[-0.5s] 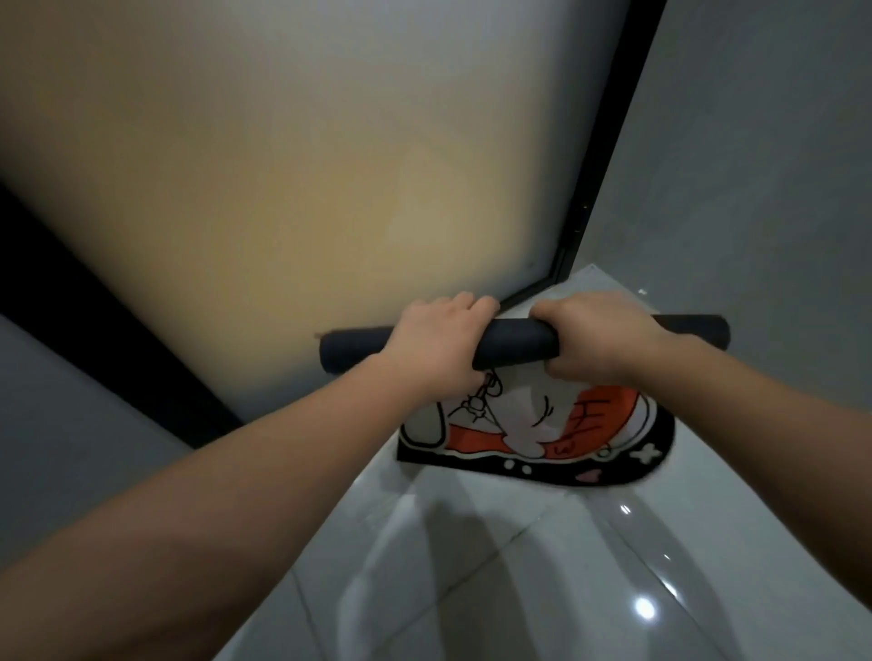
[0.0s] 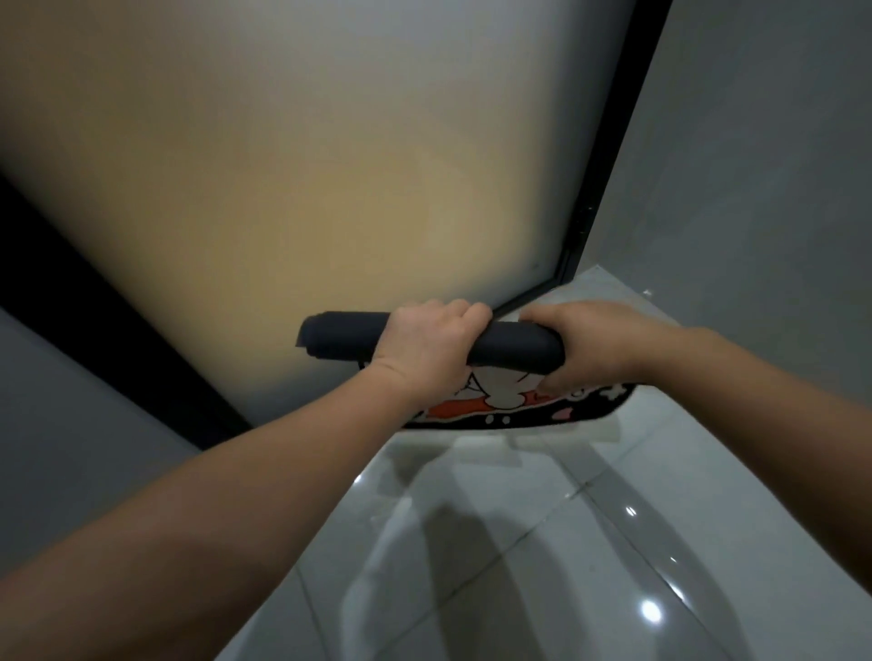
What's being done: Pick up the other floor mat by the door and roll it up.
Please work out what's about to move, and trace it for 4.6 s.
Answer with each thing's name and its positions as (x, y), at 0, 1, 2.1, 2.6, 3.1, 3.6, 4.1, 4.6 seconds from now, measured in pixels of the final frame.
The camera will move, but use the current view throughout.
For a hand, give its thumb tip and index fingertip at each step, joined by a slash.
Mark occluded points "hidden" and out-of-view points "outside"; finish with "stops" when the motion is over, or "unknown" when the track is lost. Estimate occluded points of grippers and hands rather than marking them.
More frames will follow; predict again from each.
cartoon floor mat with dark backing: (497, 348) (519, 348) (505, 359) (527, 364) (531, 374) (522, 386) (345, 480) (80, 653)
left hand: (471, 342)/(482, 316) (485, 376)/(487, 326) (478, 364)/(489, 328) (493, 401)/(493, 363) (494, 426)/(500, 373) (484, 434)/(482, 384) (339, 523)/(338, 474) outside/(55, 635)
right hand: (539, 389)/(519, 341) (547, 361)/(539, 331) (539, 386)/(517, 336) (550, 360)/(531, 328) (554, 371)/(539, 344) (553, 385)/(538, 368) (415, 477)/(381, 444) (160, 602)/(144, 584)

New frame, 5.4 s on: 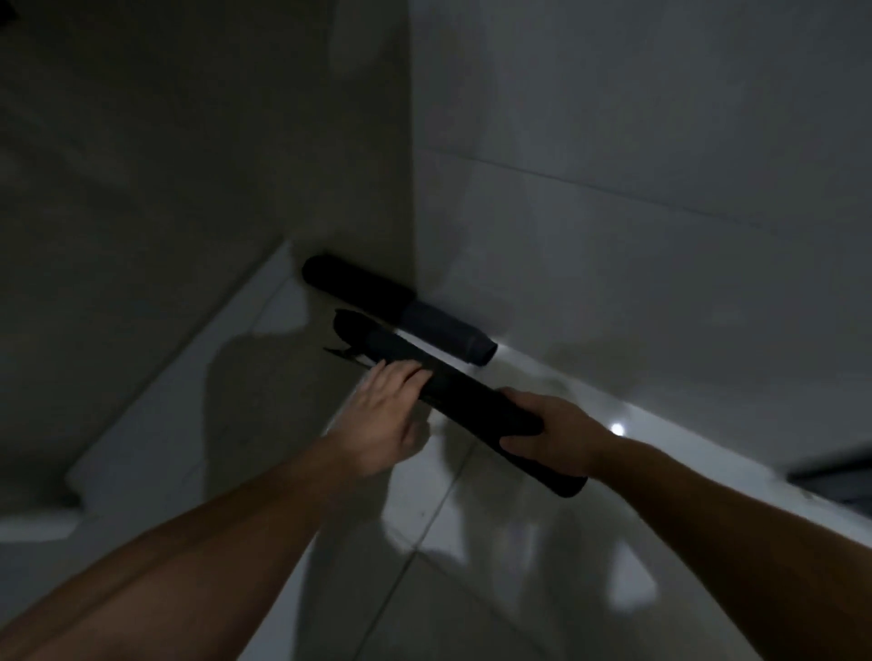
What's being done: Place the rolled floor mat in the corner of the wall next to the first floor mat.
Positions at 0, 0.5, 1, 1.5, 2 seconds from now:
cartoon floor mat with dark backing: (452, 394) (379, 327) (362, 337) (375, 336) (375, 325)
left hand: (416, 427)/(423, 369) (370, 434)/(379, 379) (392, 445)/(393, 389) (413, 426)/(410, 372) (430, 427)/(414, 353)
right hand: (503, 442)/(494, 386) (418, 355)/(408, 313) (410, 370)/(393, 344) (448, 395)/(440, 359) (451, 362)/(444, 325)

